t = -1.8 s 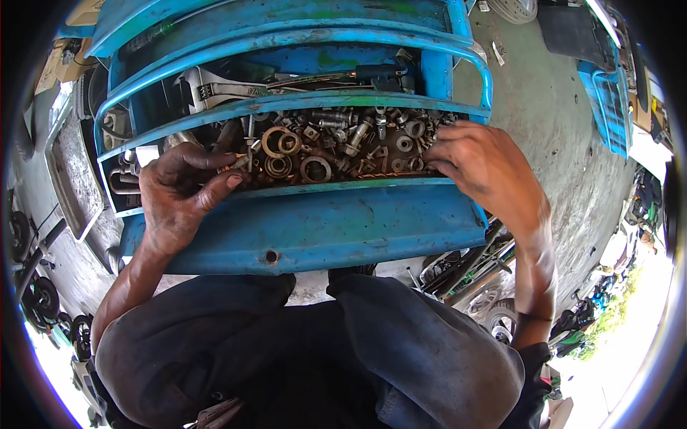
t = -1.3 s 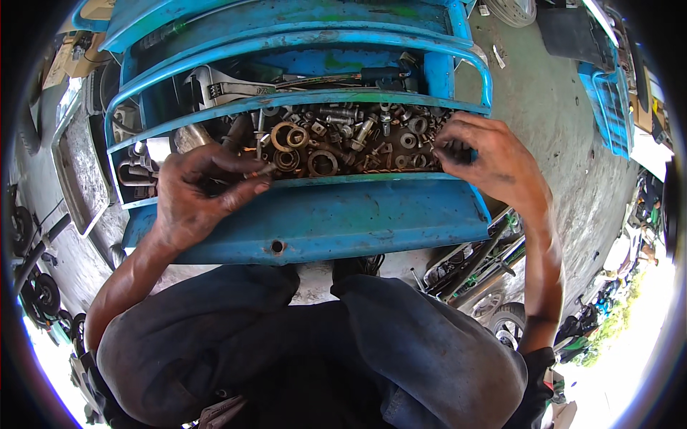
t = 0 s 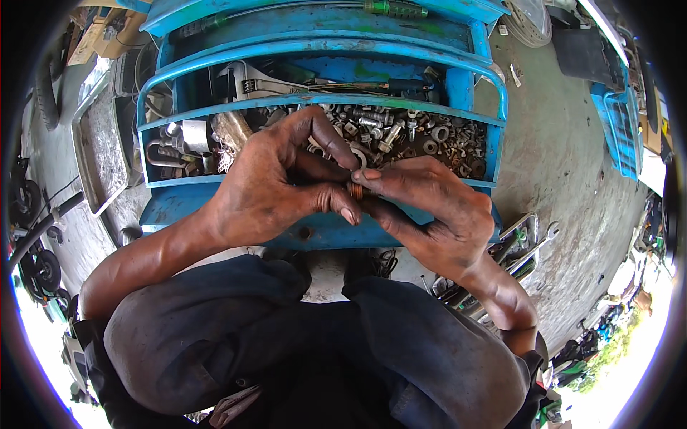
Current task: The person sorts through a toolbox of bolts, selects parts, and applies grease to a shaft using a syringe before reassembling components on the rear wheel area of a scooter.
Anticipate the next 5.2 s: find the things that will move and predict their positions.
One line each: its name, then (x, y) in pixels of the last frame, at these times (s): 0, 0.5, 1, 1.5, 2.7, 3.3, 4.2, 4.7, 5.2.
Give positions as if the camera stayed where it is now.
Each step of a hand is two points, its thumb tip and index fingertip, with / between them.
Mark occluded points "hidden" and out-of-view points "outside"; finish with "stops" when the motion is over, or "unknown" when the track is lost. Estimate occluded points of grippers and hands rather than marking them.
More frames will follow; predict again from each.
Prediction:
bolt with copper washers: (355, 190) (336, 171) (340, 175) (338, 175) (351, 190) (348, 190) hidden hidden hidden
left hand: (350, 205)/(338, 163) (331, 188)/(329, 161) (334, 189)/(329, 176) (335, 190)/(328, 174) (339, 214)/(334, 186) (339, 207)/(333, 168) (320, 188)/(308, 168) (254, 143)/(259, 115) (393, 176)/(345, 129)
right hand: (371, 216)/(368, 183) (482, 156)/(476, 144) (472, 166)/(475, 164) (473, 167)/(466, 158) (375, 196)/(365, 182) (369, 202)/(360, 174) (346, 216)/(335, 182) (327, 201)/(342, 162) (403, 234)/(441, 213)

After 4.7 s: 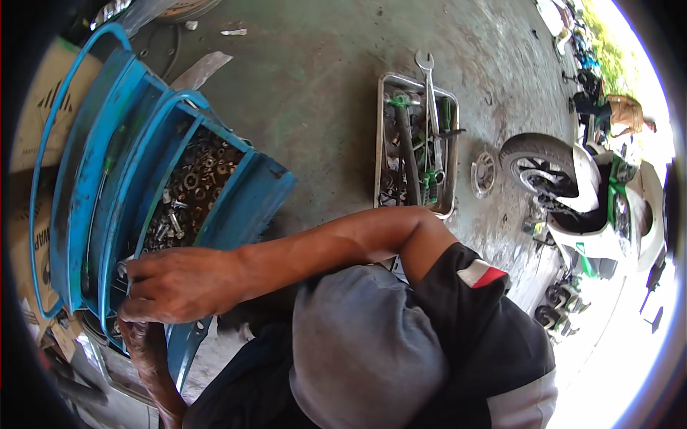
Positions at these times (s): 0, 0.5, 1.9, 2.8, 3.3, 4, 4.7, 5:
bolt with copper washers: hidden hidden (341, 312) (352, 202) (398, 206) hidden hidden hidden
left hand: (137, 319)/(138, 293) (138, 298)/(137, 278) (352, 334)/(328, 310) (359, 216)/(337, 196) (414, 225)/(382, 199) unknown
right hand: (163, 318)/(136, 307) (168, 313)/(142, 303) (405, 144)/(406, 146) (392, 128)/(396, 127) (408, 120)/(405, 129) (492, 196)/(483, 206) unknown

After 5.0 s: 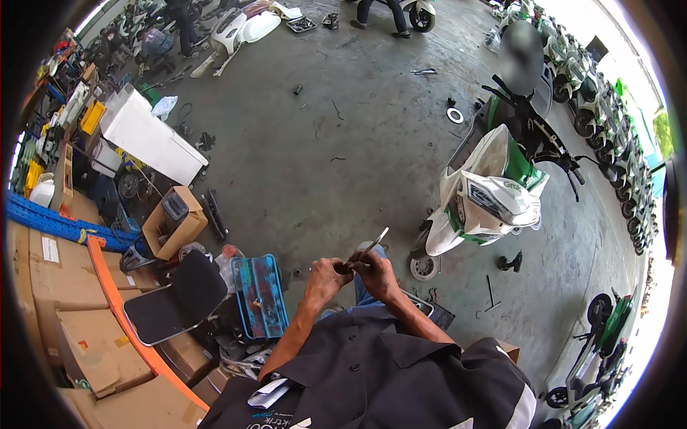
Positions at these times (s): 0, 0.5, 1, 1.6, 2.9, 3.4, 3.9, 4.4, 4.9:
bolt with copper washers: hidden hidden hidden (424, 30) hidden (494, 115) stops
long silver hex key: (371, 246) (343, 113) (392, 53) (419, 26) (487, 95) (491, 107) (491, 110) (490, 109) (486, 105)
left hand: (352, 274)/(346, 267) (341, 145)/(335, 147) (377, 60)/(375, 60) (424, 28)/(423, 32) (489, 100)/(489, 105) (496, 113)/(494, 116) (496, 115)/(495, 117) (494, 115)/(492, 116) (491, 111)/(490, 113)
right hand: (356, 264)/(355, 259) (343, 124)/(342, 122) (384, 52)/(383, 48) (420, 27)/(421, 23) (487, 94)/(487, 97) (490, 105)/(491, 109) stops

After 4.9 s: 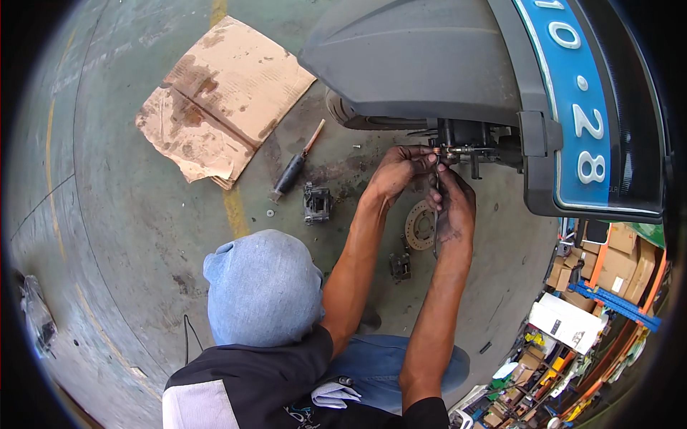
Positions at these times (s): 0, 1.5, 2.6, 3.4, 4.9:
bolt with copper washers: (437, 152) (437, 148) (436, 182) (428, 186) (434, 150)
long silver hex key: (437, 195) (433, 186) (440, 208) (434, 208) (435, 164)
left hand: (435, 158)/(444, 155) (422, 152)/(433, 150) (431, 183)/(431, 180) (426, 186)/(425, 176) (413, 142)/(425, 143)
right hand: (443, 166)/(438, 165) (444, 170)/(451, 157) (431, 190)/(442, 183) (421, 197)/(435, 189) (431, 158)/(434, 153)

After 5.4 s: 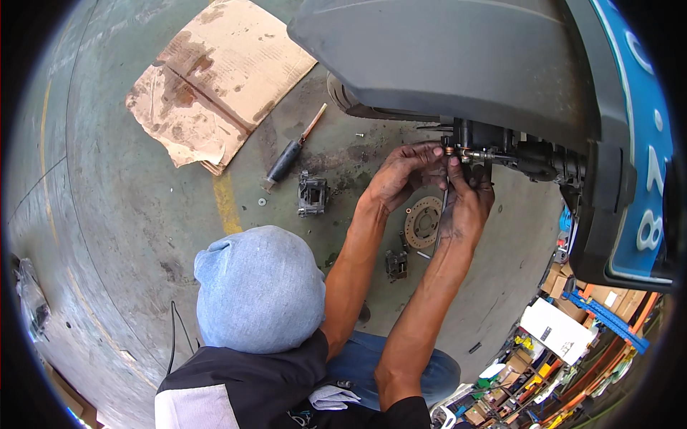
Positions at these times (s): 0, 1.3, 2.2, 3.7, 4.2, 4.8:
bolt with copper washers: (449, 151) (449, 150) (454, 153) (454, 155) (466, 162) (466, 162)
long silver hex key: (443, 204) (454, 180) (451, 211) (448, 206) (457, 219) (438, 152)
left hand: (434, 147)/(449, 148) (446, 150)/(453, 144) (451, 165)/(457, 150) (450, 154)/(462, 160) (461, 188)/(465, 180) (394, 156)/(408, 156)
right hand: (456, 159)/(462, 155) (454, 187)/(449, 185) (441, 266)/(434, 250) (442, 255)/(441, 241) (452, 265)/(452, 248) (440, 158)/(434, 152)

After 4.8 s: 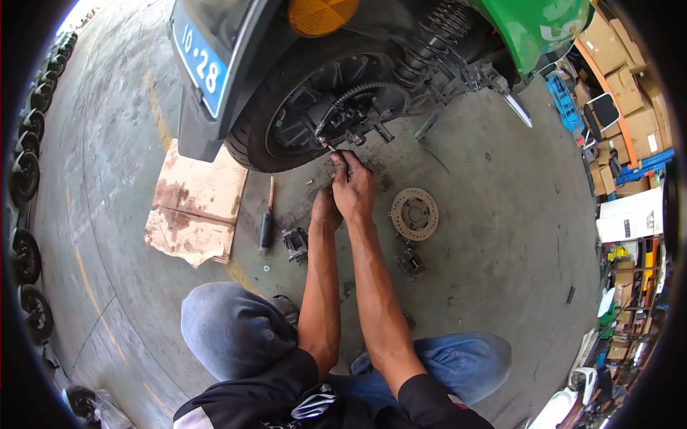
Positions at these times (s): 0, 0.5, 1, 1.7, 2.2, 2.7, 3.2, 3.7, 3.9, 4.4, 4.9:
left hand: (334, 180)/(347, 172) (321, 208)/(329, 201) (313, 247)/(318, 238) (309, 274)/(311, 264) (307, 199)/(307, 188) (315, 138)/(317, 135) (309, 127)/(338, 112) (358, 115)/(368, 98) (321, 108)/(342, 98) (321, 113)/(337, 104) (328, 119)/(342, 112)
right hand: (336, 155)/(336, 155) (329, 161)/(328, 147) (318, 164)/(320, 153) (308, 152)/(305, 150) (312, 153)/(312, 148) (332, 169)/(331, 170) (386, 237)/(399, 229) (397, 201)/(401, 194) (381, 149)/(389, 142) (348, 129)/(357, 119) (339, 132)/(352, 119)

